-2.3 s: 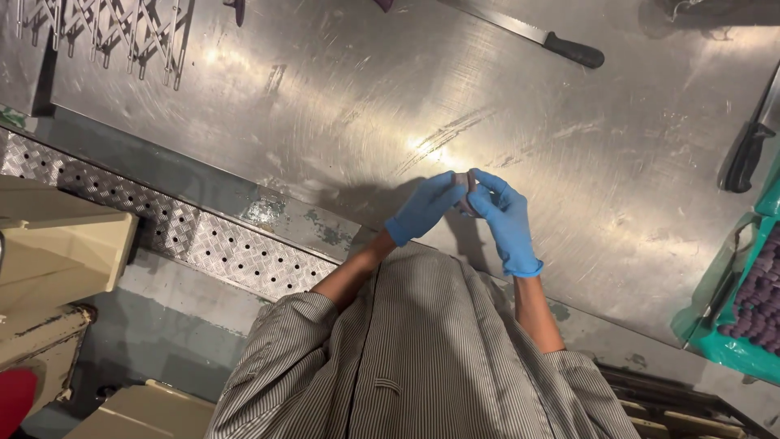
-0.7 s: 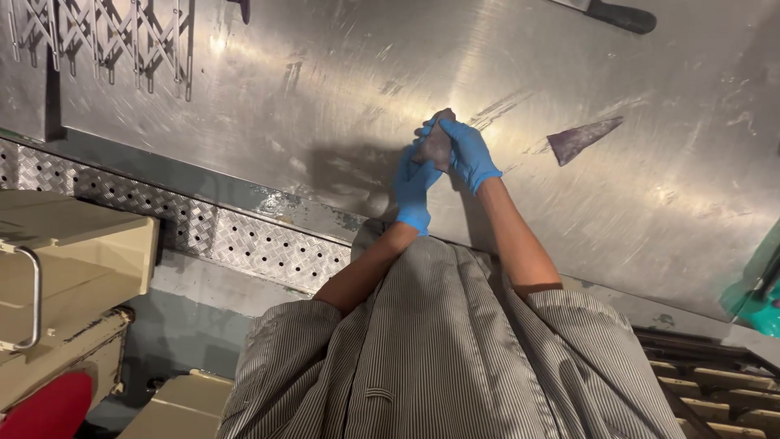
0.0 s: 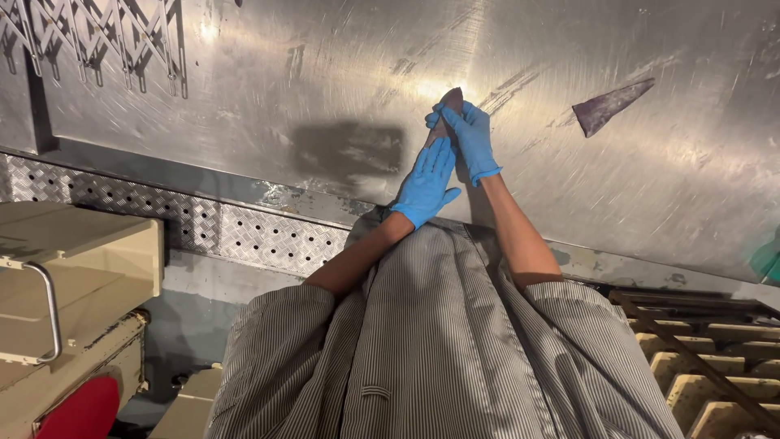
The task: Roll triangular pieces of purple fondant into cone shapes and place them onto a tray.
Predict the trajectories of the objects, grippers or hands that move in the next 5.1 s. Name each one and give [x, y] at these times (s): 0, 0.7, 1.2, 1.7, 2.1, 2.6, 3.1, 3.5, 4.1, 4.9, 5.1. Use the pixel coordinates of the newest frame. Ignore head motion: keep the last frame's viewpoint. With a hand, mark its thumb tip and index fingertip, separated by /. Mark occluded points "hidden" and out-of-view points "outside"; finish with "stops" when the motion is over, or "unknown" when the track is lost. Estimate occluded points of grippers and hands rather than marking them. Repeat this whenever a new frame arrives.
purple fondant piece: [444, 122] [449, 86] [451, 68] [449, 93] [449, 97] [449, 95] [446, 96] [446, 94] stops
left hand: [458, 190]/[451, 151] [460, 190]/[453, 148] [462, 188]/[455, 147] [425, 171]/[431, 140] [418, 145]/[426, 138] [437, 135]/[434, 128] [417, 154]/[428, 138] [432, 155]/[427, 138] [437, 136]/[434, 122] stops
right hand: [444, 111]/[438, 107] outside/[448, 3] outside [467, 118]/[472, 93] [460, 154]/[457, 140] [453, 144]/[455, 133] [454, 159]/[456, 140] [445, 155]/[453, 136] [446, 137]/[460, 113] [446, 141]/[447, 125] [446, 138]/[449, 120]

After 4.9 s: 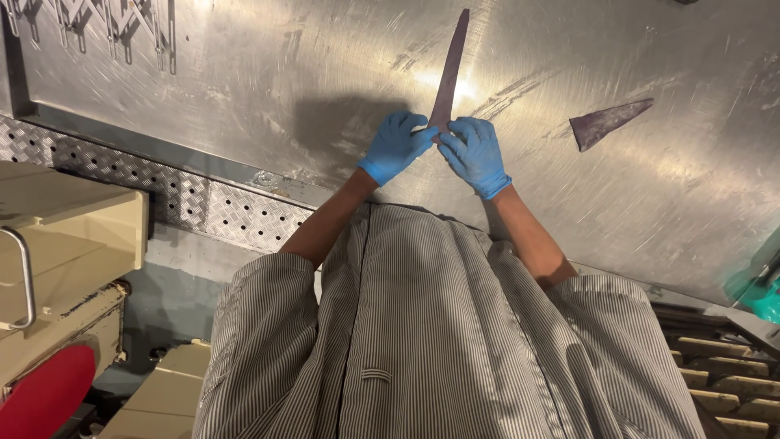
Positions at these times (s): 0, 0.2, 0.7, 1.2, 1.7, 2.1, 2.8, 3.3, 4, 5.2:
purple fondant piece: [445, 95] [444, 95] [446, 91] [449, 85] [453, 76] [457, 97] [492, 149] [524, 153] [536, 161] [542, 167]
left hand: [430, 144]/[435, 128] [431, 142]/[435, 125] [436, 138]/[437, 120] [442, 128]/[444, 102] [448, 117]/[460, 87] [445, 102]/[451, 85] [474, 155]/[483, 137] [503, 165]/[515, 147] [514, 170]/[525, 146] [526, 178]/[540, 151]
right hand: [439, 148]/[442, 132] [440, 145]/[444, 127] [441, 137]/[445, 121] [443, 127]/[449, 107] [447, 116]/[453, 93] [460, 107]/[488, 57] [493, 163]/[497, 110] [534, 170]/[541, 109] [547, 176]/[556, 115] [560, 175]/[573, 117]

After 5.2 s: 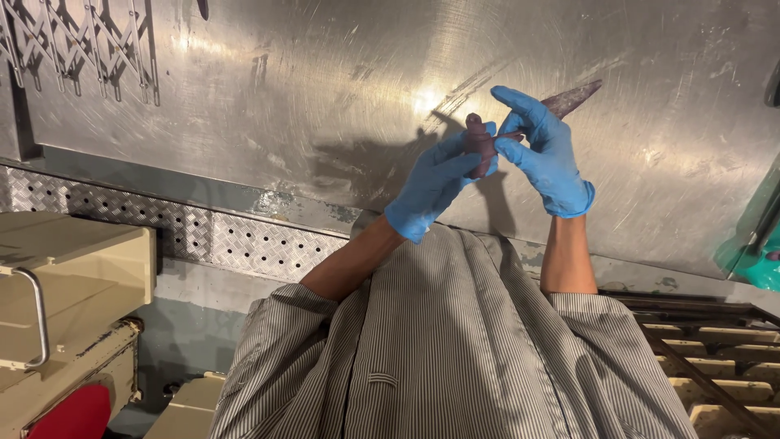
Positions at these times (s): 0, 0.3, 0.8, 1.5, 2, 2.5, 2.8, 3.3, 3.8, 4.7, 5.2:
purple fondant piece: [480, 145] [477, 146] [476, 144] [486, 148] [492, 143] [618, 142] [698, 163] outside outside hidden hidden
purple fondant piece: [564, 104] [564, 104] [564, 104] [564, 104] [564, 104] [564, 104] [564, 104] [544, 100] [544, 113] [495, 146] [402, 139]
left hand: [468, 158]/[481, 133] [466, 158]/[477, 133] [470, 155]/[479, 128] [472, 155]/[483, 126] [474, 149]/[490, 122] [611, 145]/[620, 117] [665, 147]/[656, 107] [534, 119]/[535, 88] [537, 126]/[535, 112] [485, 171]/[476, 124] [387, 169]/[379, 139]
right hand: [492, 148]/[498, 94] [490, 149]/[497, 95] [492, 145]/[498, 96] [502, 142]/[511, 95] [509, 137]/[523, 91] [639, 145]/[633, 111] [721, 169]/[704, 160] outside outside [503, 131]/[486, 134] [408, 120]/[401, 118]

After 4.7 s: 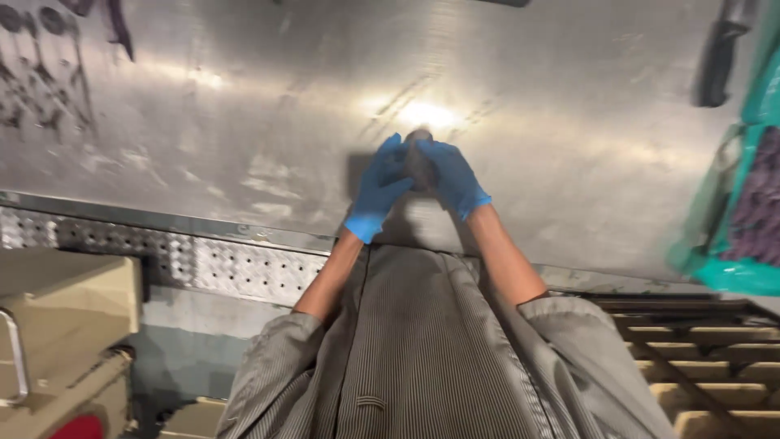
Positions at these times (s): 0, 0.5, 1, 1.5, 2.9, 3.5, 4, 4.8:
purple fondant piece: [420, 159] [334, 156] [328, 144] [329, 121] [331, 128] [324, 126] [328, 128] [323, 118]
left hand: [411, 184]/[397, 139] [325, 186]/[314, 158] [353, 209]/[340, 169] [354, 209]/[341, 168] [313, 173]/[319, 166] [320, 163]/[319, 144] [321, 178]/[323, 166] [327, 159]/[320, 146]
right hand: [425, 143]/[412, 147] [334, 138]/[329, 136] [326, 129]/[324, 129] [329, 33]/[324, 43] [341, 177]/[339, 166] [329, 166]/[331, 158] [334, 178]/[329, 163] [321, 165]/[329, 148]

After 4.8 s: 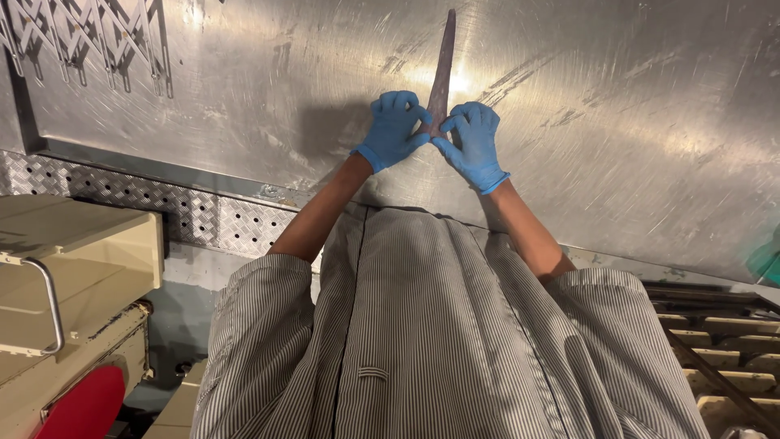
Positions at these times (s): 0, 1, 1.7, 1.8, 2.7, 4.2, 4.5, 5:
purple fondant piece: [439, 94] [440, 94] [443, 84] [443, 82] [451, 101] [658, 218] [712, 236] [727, 237]
left hand: [431, 139]/[425, 124] [429, 141]/[432, 126] [438, 126]/[438, 105] [440, 124]/[438, 104] [445, 109]/[451, 96] [645, 224]/[656, 196] [697, 244]/[706, 218] [711, 245]/[714, 216]
right hand: [431, 146]/[445, 129] [435, 142]/[440, 126] [439, 126]/[444, 106] [440, 124]/[444, 103] [449, 119]/[465, 62] [668, 235]/[690, 183] [729, 251]/[756, 202] [752, 256]/outside

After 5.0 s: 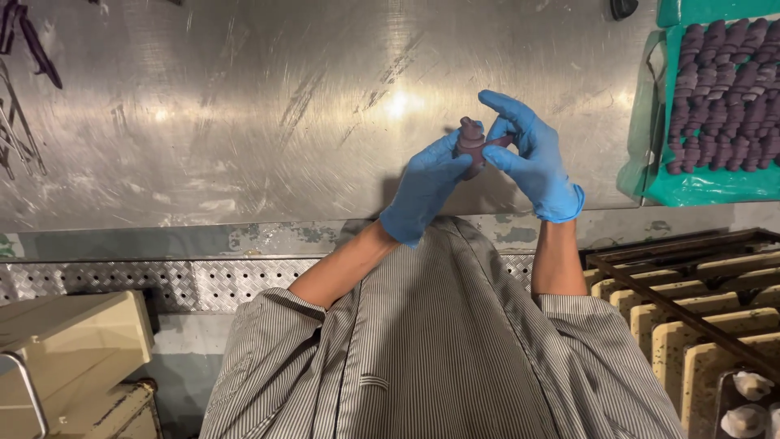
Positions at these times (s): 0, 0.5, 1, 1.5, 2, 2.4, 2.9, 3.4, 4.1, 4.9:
purple fondant piece: [472, 145] [453, 143] [450, 144] [540, 136] [710, 99] outside outside hidden hidden hidden
purple fondant piece: hidden outside outside outside outside hidden hidden hidden outside [226, 81]
left hand: [463, 158]/[472, 132] [445, 157]/[454, 128] [433, 160]/[445, 126] [523, 141]/[541, 119] [614, 112]/[598, 96] [527, 118]/[529, 112] [521, 123]/[525, 116] [448, 132]/[444, 121] outside [225, 85]/[241, 90]
right hand: [486, 155]/[490, 98] [469, 149]/[476, 94] [463, 149]/[476, 100] [548, 145]/[549, 99] [699, 113]/[697, 111] outside outside outside [493, 131]/[511, 121] [223, 98]/[222, 63]

